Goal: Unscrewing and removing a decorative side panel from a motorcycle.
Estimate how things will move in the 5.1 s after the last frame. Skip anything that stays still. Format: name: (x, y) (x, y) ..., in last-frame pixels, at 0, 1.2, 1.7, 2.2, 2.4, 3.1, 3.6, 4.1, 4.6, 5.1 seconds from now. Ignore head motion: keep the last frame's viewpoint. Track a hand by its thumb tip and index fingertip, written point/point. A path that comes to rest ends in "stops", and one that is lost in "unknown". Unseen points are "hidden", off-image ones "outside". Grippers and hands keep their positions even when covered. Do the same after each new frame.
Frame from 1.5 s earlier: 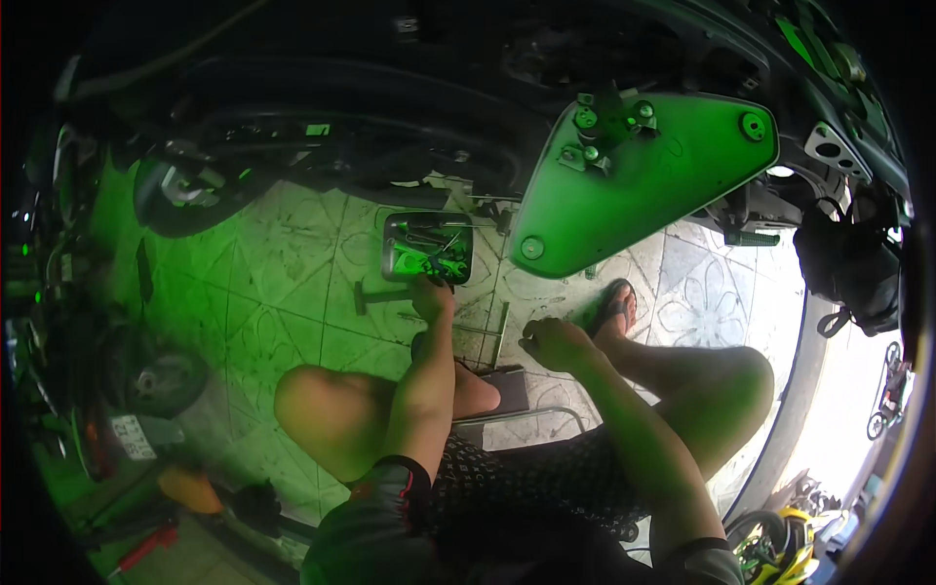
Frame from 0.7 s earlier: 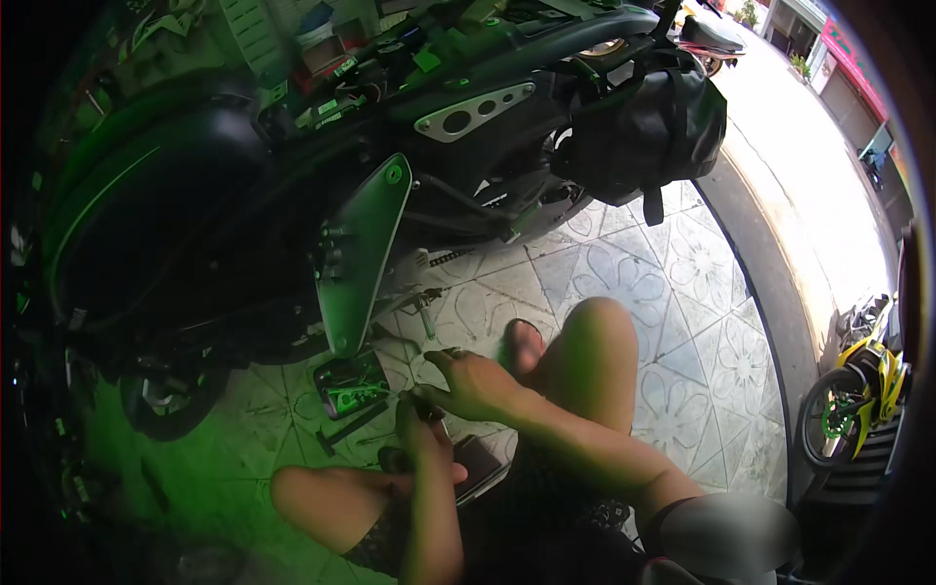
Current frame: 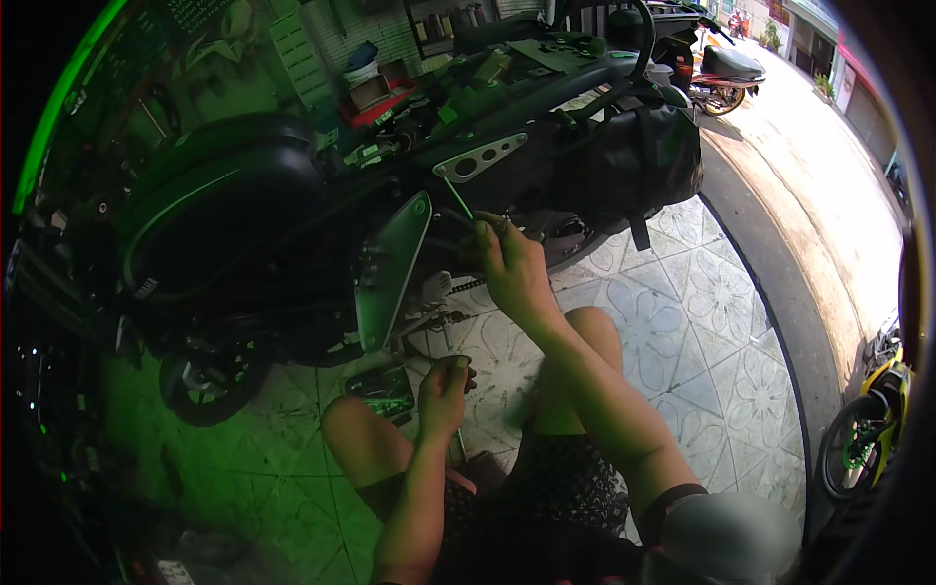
screwdriver with dark blue handle: (467, 209) (466, 206) (471, 203) (452, 215) (451, 217) (457, 219) (461, 223) (457, 214) (452, 234) (412, 342)
left hand: (462, 359)/(468, 364) (425, 377)/(436, 381) (427, 295)/(437, 308) (452, 183)/(468, 195) (443, 177)/(466, 182) (453, 193)/(459, 216) (454, 203)/(457, 223) (455, 201)/(459, 213) (445, 230)/(456, 240) (408, 340)/(418, 346)
right hand: (483, 225)/(478, 217) (469, 223)/(473, 208) (484, 241)/(461, 216) (469, 203)/(468, 194) (467, 166)/(465, 188) (437, 172)/(438, 191) (438, 180)/(436, 195) (448, 171)/(436, 191) (442, 170)/(435, 185) (449, 179)/(468, 172)

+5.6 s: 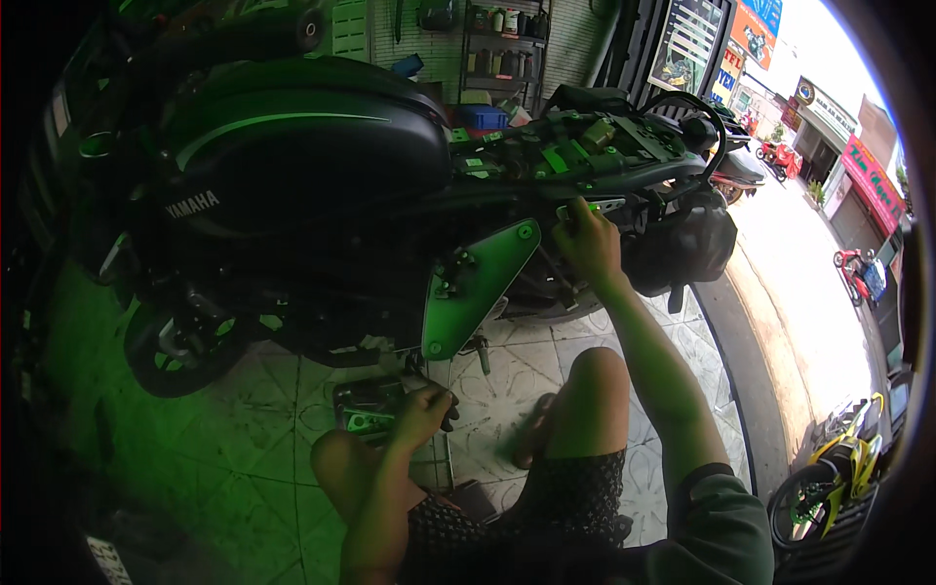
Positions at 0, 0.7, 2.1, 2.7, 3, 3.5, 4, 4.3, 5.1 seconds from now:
screwdriver with dark blue handle: (436, 389) (281, 431) (619, 256) (633, 244) (637, 247) (629, 245) (612, 252) (621, 251) (613, 248)
silver trim panel with round holes: (600, 206) hidden (614, 209) (627, 208) (631, 207) (627, 207) hidden hidden hidden
left hand: (449, 395)/(454, 403) (280, 424)/(296, 426) (615, 222)/(613, 236) (624, 219)/(623, 236) (626, 216)/(629, 233) (620, 218)/(624, 233) (605, 214)/(608, 226) (612, 217)/(615, 225) (607, 222)/(606, 230)
right hand: (562, 225)/(572, 210) (438, 457)/(427, 446) (631, 270)/(628, 262) (654, 267)/(654, 237) (657, 270)/(667, 250) (642, 264)/(660, 256) (632, 265)/(614, 271) (641, 268)/(623, 278) (625, 273)/(626, 252)

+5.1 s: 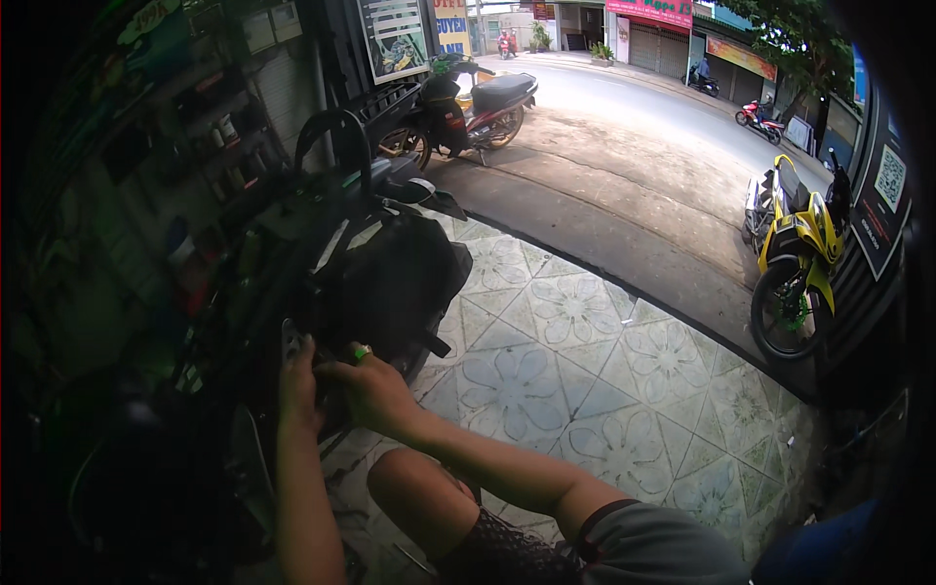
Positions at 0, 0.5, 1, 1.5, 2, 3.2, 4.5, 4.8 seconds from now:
screwdriver with dark blue handle: (322, 361) (327, 352) (338, 347) (354, 340) (351, 340) hidden outside outside
silver trim panel with round holes: hidden (311, 343) (337, 308) (348, 282) hidden hidden (322, 564) (322, 564)
left hand: (306, 337)/(316, 339) (314, 333)/(331, 341) (315, 327)/(334, 329) (331, 318)/(342, 321) (326, 319)/(344, 320) (317, 321)/(328, 323) outside outside
right hand: (342, 382)/(329, 362) (361, 373)/(350, 356) (303, 304)/(302, 302) (318, 319)/(320, 295) (327, 316)/(327, 289) (301, 314)/(308, 297) (343, 544)/(354, 546) (374, 557)/(378, 552)

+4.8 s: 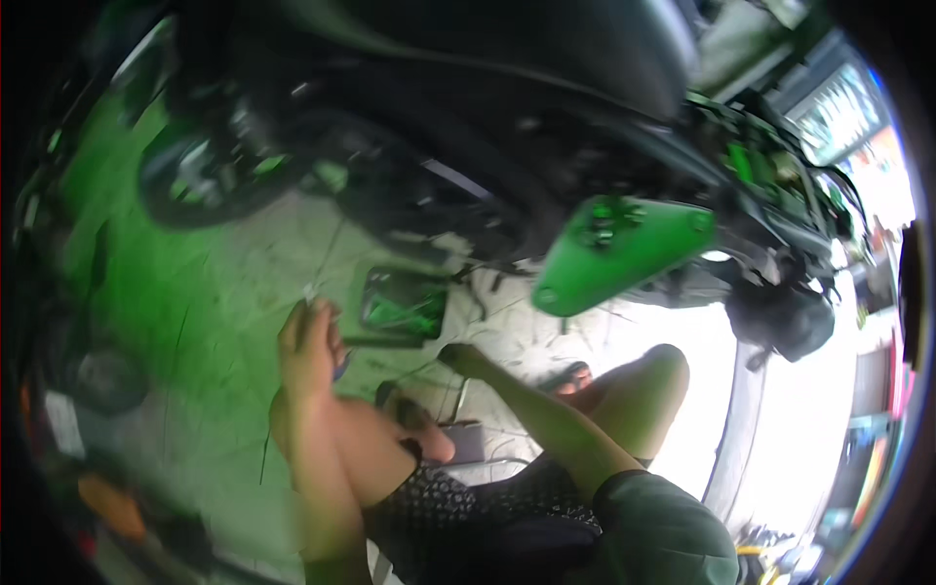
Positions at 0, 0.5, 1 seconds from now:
screwdriver with dark blue handle: (325, 333) (491, 359) (661, 275)
left hand: (311, 304)/(325, 320) (495, 348)/(491, 364) (668, 285)/(663, 267)
right hand: (431, 360)/(434, 358) (534, 345)/(507, 332) (688, 288)/(655, 280)

